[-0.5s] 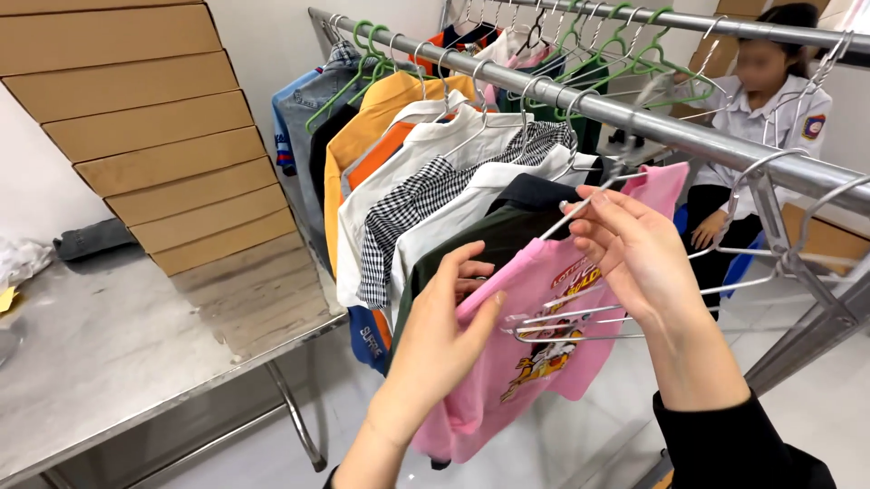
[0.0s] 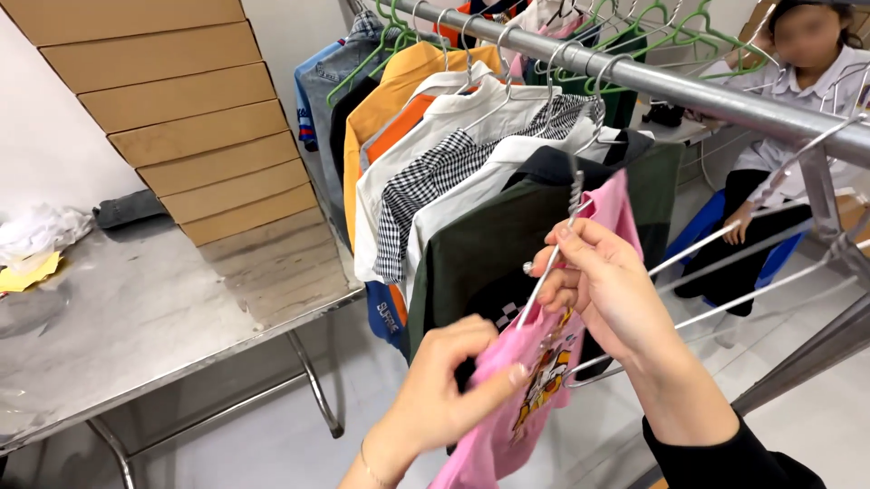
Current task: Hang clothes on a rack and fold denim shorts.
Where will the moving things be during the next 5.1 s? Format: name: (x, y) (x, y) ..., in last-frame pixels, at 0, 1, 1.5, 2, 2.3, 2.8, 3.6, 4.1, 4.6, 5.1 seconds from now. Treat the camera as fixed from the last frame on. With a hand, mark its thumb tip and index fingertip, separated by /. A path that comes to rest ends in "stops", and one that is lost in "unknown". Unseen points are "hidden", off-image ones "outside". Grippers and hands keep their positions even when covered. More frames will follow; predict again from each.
pink printed T-shirt: (527, 380) (476, 428) (464, 433) (452, 465) outside outside outside outside outside outside
silver wire hanger: (560, 265) (593, 281) (624, 270) (644, 280) hidden hidden hidden hidden hidden hidden
left hand: (525, 367)/(470, 380) (480, 358)/(452, 378) (454, 350)/(442, 381) (421, 413)/(421, 448) (397, 484)/outside outside outside outside outside outside
right hand: (560, 229)/(554, 242) (639, 209)/(628, 218) (650, 229)/(654, 216) outside/(463, 434) outside outside outside outside outside (385, 481)/(351, 459)

